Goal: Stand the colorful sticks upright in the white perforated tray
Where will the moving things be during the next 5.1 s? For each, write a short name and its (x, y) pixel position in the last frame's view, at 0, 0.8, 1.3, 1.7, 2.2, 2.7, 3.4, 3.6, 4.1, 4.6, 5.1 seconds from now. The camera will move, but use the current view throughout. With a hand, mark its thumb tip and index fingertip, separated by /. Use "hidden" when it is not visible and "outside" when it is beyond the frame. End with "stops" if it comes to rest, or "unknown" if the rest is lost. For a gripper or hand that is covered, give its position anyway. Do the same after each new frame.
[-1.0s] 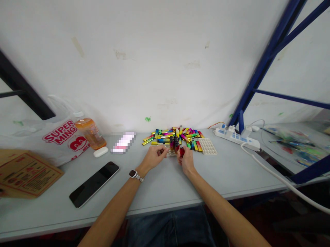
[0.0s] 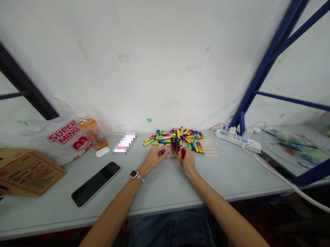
red-magenta iridescent stick (lighter): (183, 153) (179, 155) (174, 152) (173, 145) (173, 147) (174, 148) hidden hidden hidden hidden hidden
magenta iridescent stick (lighter): hidden hidden hidden hidden hidden hidden (185, 138) (185, 137) (182, 157) (178, 159) (179, 158)
left hand: (170, 150)/(168, 157) (171, 150)/(169, 155) (172, 146)/(170, 148) (173, 144)/(172, 145) (174, 145)/(172, 146) (176, 147)/(172, 148) (172, 146)/(166, 154) (172, 146)/(167, 153) (171, 146)/(169, 154) (173, 148)/(172, 158) (170, 146)/(170, 155)
right hand: (184, 144)/(181, 157) (182, 145)/(176, 152) (173, 155)/(174, 152) (190, 147)/(191, 145) (188, 146)/(189, 146) (187, 147)/(188, 147) (186, 139)/(187, 137) (185, 140)/(186, 139) (180, 148)/(177, 152) (178, 150)/(176, 163) (179, 151)/(177, 162)

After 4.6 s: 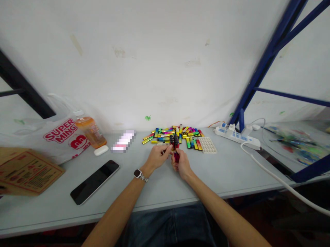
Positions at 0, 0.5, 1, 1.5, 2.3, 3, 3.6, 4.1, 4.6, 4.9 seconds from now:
magenta iridescent stick (lighter): (177, 157) (177, 156) (177, 157) (178, 157) (178, 156) (175, 157) (170, 144) (172, 146) (171, 146) hidden
left hand: (172, 146)/(170, 156) (169, 143)/(169, 153) (170, 144)/(169, 154) (171, 146)/(170, 156) (172, 146)/(170, 156) (176, 150)/(170, 153) (168, 143)/(169, 141) (173, 145)/(173, 144) (172, 146)/(170, 148) (169, 148)/(168, 150)
right hand: (176, 148)/(175, 161) (177, 149)/(176, 160) (178, 146)/(176, 160) (177, 147)/(175, 160) (177, 150)/(175, 159) (174, 149)/(178, 152) (186, 147)/(186, 148) (187, 148)/(185, 149) (175, 142)/(175, 134) (164, 137)/(165, 131)

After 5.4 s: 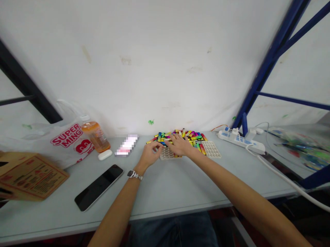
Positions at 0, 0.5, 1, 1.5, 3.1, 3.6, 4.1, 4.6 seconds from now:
blue-yellow iridescent stick (lighter): hidden hidden (161, 142) (172, 156) (176, 156) stops
left hand: (162, 147)/(163, 149) (161, 144)/(162, 142) (164, 146)/(162, 144) (171, 151)/(168, 150) (178, 155)/(176, 153) stops
right hand: (166, 141)/(169, 135) (166, 141)/(169, 135) (182, 137)/(181, 133) (183, 151)/(182, 154) unknown

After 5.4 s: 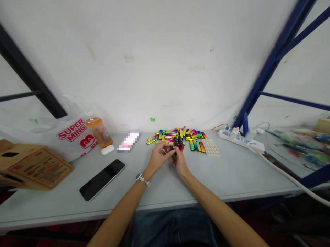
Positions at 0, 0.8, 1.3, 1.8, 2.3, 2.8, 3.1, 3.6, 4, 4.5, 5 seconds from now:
blue-yellow iridescent stick (lighter): (174, 154) (172, 142) (171, 143) (171, 143) (171, 143) hidden hidden hidden hidden hidden hidden
gold iridescent stick (lighter): hidden hidden hidden (163, 137) (161, 137) (171, 151) (175, 161) (171, 153) stops
left hand: (175, 150)/(172, 148) (175, 138)/(174, 136) (173, 141)/(173, 139) (165, 139)/(165, 137) (163, 138)/(166, 137) (169, 149)/(171, 146) (166, 141)/(168, 146) (169, 148)/(166, 158) (170, 150)/(166, 161) stops
right hand: (176, 146)/(169, 151) (176, 155)/(174, 157) (175, 156)/(174, 157) (173, 157)/(172, 159) (174, 157)/(172, 159) (168, 154)/(166, 147) (173, 151)/(170, 161) stops

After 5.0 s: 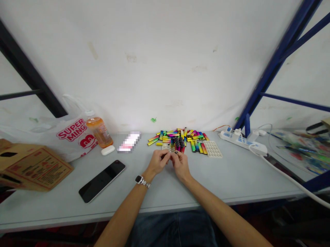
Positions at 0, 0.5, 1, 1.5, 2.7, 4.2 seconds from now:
gold iridescent stick (lighter): (173, 154) (172, 155) (174, 158) (169, 143) (171, 145) hidden
left hand: (172, 153)/(167, 163) (171, 151)/(170, 152) (173, 156)/(171, 154) (171, 140)/(169, 138) (175, 143)/(171, 141) (179, 151)/(186, 149)
right hand: (172, 152)/(172, 161) (167, 157)/(171, 157) (168, 159)/(173, 157) (176, 162)/(178, 160) (177, 162)/(179, 161) (191, 149)/(193, 149)

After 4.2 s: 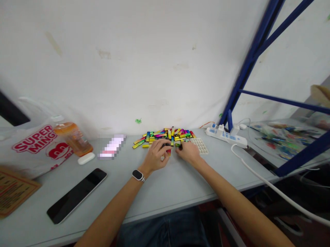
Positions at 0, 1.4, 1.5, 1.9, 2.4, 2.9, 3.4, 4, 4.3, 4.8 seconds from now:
green iridescent stick (lighter): (178, 145) (178, 158) (175, 160) (158, 156) (162, 162) (165, 161) stops
left hand: (165, 153)/(173, 149) (151, 147)/(157, 146) (150, 148)/(156, 147) (148, 147)/(153, 147) (150, 147)/(155, 148) stops
right hand: (178, 149)/(181, 149) (179, 160)/(176, 158) (173, 163)/(170, 161) (151, 154)/(155, 157) (154, 158)/(159, 166) (159, 158)/(162, 166) (159, 159)/(161, 165) (158, 156)/(162, 167) (160, 158)/(161, 165) (160, 158)/(161, 165)

